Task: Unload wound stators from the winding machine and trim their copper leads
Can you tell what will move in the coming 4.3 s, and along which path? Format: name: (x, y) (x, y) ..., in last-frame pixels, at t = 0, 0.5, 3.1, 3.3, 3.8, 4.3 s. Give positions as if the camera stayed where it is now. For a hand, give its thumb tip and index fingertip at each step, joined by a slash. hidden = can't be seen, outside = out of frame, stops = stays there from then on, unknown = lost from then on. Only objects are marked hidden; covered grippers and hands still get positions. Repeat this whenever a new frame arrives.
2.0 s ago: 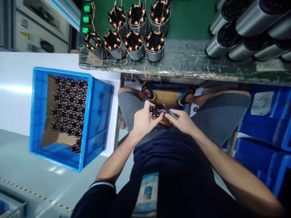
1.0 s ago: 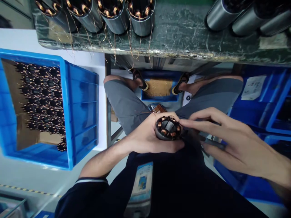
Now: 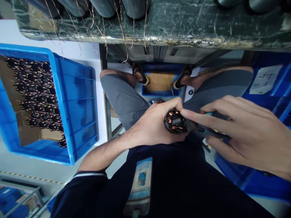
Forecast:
teal-handled wire cutters: (202, 130) (207, 122) hidden (150, 125) (172, 123) (176, 122)
copper-wound steel stator: (175, 122) (183, 121) hidden hidden hidden hidden
copper-wound steel stator: (45, 7) (45, 7) (45, 7) (45, 7) outside (135, 123)
left hand: (183, 135)/(179, 120) (194, 134)/(189, 121) (21, 124)/(7, 116) outside unknown
right hand: (208, 129)/(185, 114) (212, 123)/(190, 106) unknown

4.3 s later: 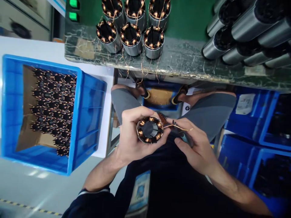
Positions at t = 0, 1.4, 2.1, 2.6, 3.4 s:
teal-handled wire cutters: (179, 131) (177, 115) (199, 148) (199, 145) (194, 139)
copper-wound steel stator: (150, 130) (168, 125) (173, 138) (172, 135) (181, 137)
left hand: (172, 136)/(157, 115) (171, 146)/(167, 124) (190, 159)/(182, 142) (186, 150)/(175, 132) (204, 162)/(190, 145)
right hand: (175, 139)/(168, 121) (171, 133)/(169, 122) (206, 147)/(183, 133) (202, 145)/(181, 130) (196, 138)/(179, 125)

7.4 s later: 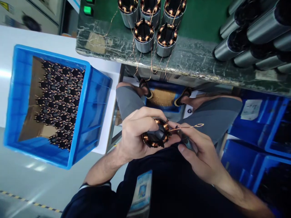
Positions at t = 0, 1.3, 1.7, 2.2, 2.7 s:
teal-handled wire cutters: (185, 139) (194, 126) (202, 144) (202, 144) (200, 139)
copper-wound steel stator: (156, 133) (176, 132) (175, 137) (178, 134) (183, 133)
left hand: (184, 142)/(156, 137) (170, 153)/(170, 132) (194, 166)/(181, 136) (200, 153)/(181, 132) (199, 146)/(185, 130)
right hand: (178, 145)/(170, 125) (176, 147)/(178, 127) (201, 145)/(183, 130) (212, 146)/(190, 132) (208, 139)/(190, 127)

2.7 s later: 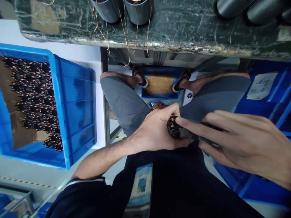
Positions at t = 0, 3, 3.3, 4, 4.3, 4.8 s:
teal-handled wire cutters: (196, 133) hidden hidden (172, 122) (173, 130) (177, 138)
copper-wound steel stator: (176, 127) (29, 141) hidden hidden hidden hidden
copper-wound steel stator: (109, 10) (109, 10) (109, 10) (66, 33) (130, 127) (137, 142)
left hand: (194, 141)/(177, 124) (42, 136)/(40, 140) (23, 118)/outside unknown

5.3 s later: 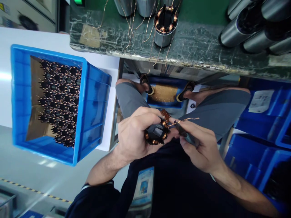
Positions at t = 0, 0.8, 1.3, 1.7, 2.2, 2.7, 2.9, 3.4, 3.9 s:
teal-handled wire cutters: (186, 134) (182, 105) (200, 132) (234, 108) (203, 135) (203, 132) (204, 129) (203, 124) (199, 124)
copper-wound steel stator: (157, 131) (169, 118) (172, 126) (176, 124) (176, 125) (178, 123) (183, 124) (186, 123) (187, 124)
left hand: (176, 135)/(164, 127) (174, 152)/(163, 115) (193, 151)/(186, 129) (191, 139)/(186, 124) (192, 142)/(186, 128) (189, 137)/(180, 121) (195, 136)/(185, 121) (197, 135)/(187, 121) (201, 135)/(194, 122)
right hand: (179, 139)/(172, 121) (171, 129)/(169, 114) (189, 136)/(181, 123) (188, 125)/(191, 127) (209, 138)/(188, 119) (206, 132)/(186, 118) (209, 131)/(190, 116) (206, 126)/(189, 109) (204, 125)/(187, 110)

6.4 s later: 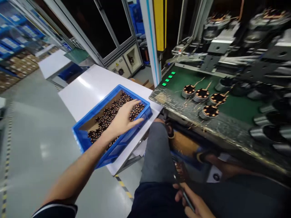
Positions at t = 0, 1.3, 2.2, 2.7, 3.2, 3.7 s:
teal-handled wire cutters: hidden (229, 198) (211, 171) (236, 197) (242, 214) (236, 206)
copper-wound steel stator: (209, 113) (198, 177) (200, 191) (209, 187) (207, 185) (211, 187)
left hand: (140, 118)/(138, 102) (225, 192)/(218, 177) (218, 207)/(220, 186) (231, 216)/(228, 204) (234, 217)/(222, 194) (231, 210)/(218, 187)

